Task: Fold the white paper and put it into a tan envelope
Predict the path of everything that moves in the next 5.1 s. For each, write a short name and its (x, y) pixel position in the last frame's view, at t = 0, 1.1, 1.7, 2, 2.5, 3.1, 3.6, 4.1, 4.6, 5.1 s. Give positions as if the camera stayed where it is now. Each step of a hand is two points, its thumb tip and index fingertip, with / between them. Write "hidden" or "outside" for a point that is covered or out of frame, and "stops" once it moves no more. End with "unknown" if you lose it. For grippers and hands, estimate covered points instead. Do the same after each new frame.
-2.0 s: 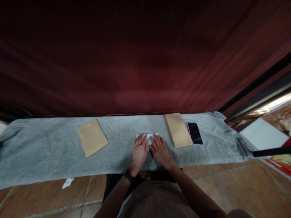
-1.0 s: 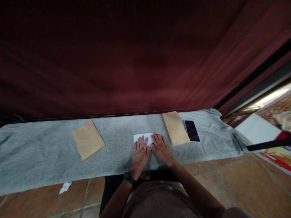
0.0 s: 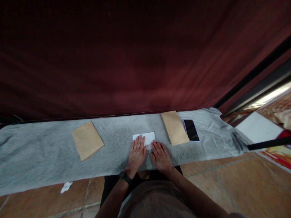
tan envelope: (88, 140) (88, 140) (88, 140) (88, 140) (88, 140) (88, 140) (88, 140) (87, 141) (111, 145) (122, 151)
left hand: (146, 147)/(144, 138) (145, 149)/(142, 139) (150, 153)/(151, 142) (149, 152)/(150, 142) (147, 135)/(148, 131) (138, 142)/(133, 137) (136, 147)/(135, 139) (95, 155)/(99, 149) (127, 153)/(130, 147) (131, 167)/(131, 143)
right hand: (152, 154)/(151, 145) (150, 147)/(149, 138) (153, 152)/(151, 144) (156, 141)/(155, 136) (151, 134)/(148, 131) (157, 140)/(157, 133) (140, 148)/(139, 140) (139, 150)/(138, 141) (134, 145)/(130, 146) (137, 154)/(133, 151)

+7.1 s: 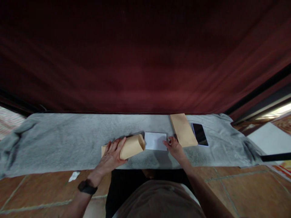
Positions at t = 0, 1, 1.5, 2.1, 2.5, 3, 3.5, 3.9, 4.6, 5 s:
folded white paper: (156, 141) (157, 135) (154, 141) (157, 141) (161, 142) hidden hidden hidden hidden hidden
tan envelope: (123, 149) (122, 148) (123, 146) (134, 143) (139, 142) (144, 142) (146, 140) (146, 140) (145, 135) (144, 135)
left hand: (125, 158)/(126, 138) (122, 159)/(125, 138) (124, 156)/(126, 136) (135, 152)/(139, 133) (141, 152)/(146, 133) (145, 153)/(150, 134) (146, 151)/(153, 138) (141, 149)/(154, 141) (145, 147)/(148, 137) (150, 152)/(150, 142)
right hand: (163, 141)/(166, 140) (165, 137)/(164, 135) (160, 140)/(159, 142) (161, 136)/(159, 141) (160, 138)/(159, 142) (158, 140)/(155, 142) (161, 143)/(158, 141) (161, 144)/(159, 142) (158, 146)/(157, 147) (161, 147)/(158, 147)

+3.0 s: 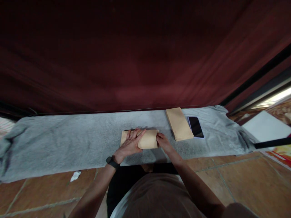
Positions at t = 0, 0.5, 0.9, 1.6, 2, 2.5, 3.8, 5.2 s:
tan envelope: (139, 139) (141, 137) (141, 137) (140, 132) (139, 132) stops
left hand: (141, 150)/(145, 131) (143, 147)/(148, 134) (138, 146)/(149, 137) (141, 143)/(144, 134) (147, 148)/(146, 139) (145, 150)/(147, 141) (148, 151)/(148, 144) (142, 153)/(146, 147)
right hand: (154, 136)/(151, 138) (157, 139)/(154, 137) (157, 139)/(155, 137) (154, 142)/(153, 143) (157, 143)/(155, 142) (154, 143)/(149, 141) (154, 146)/(150, 141) (148, 149)/(149, 137)

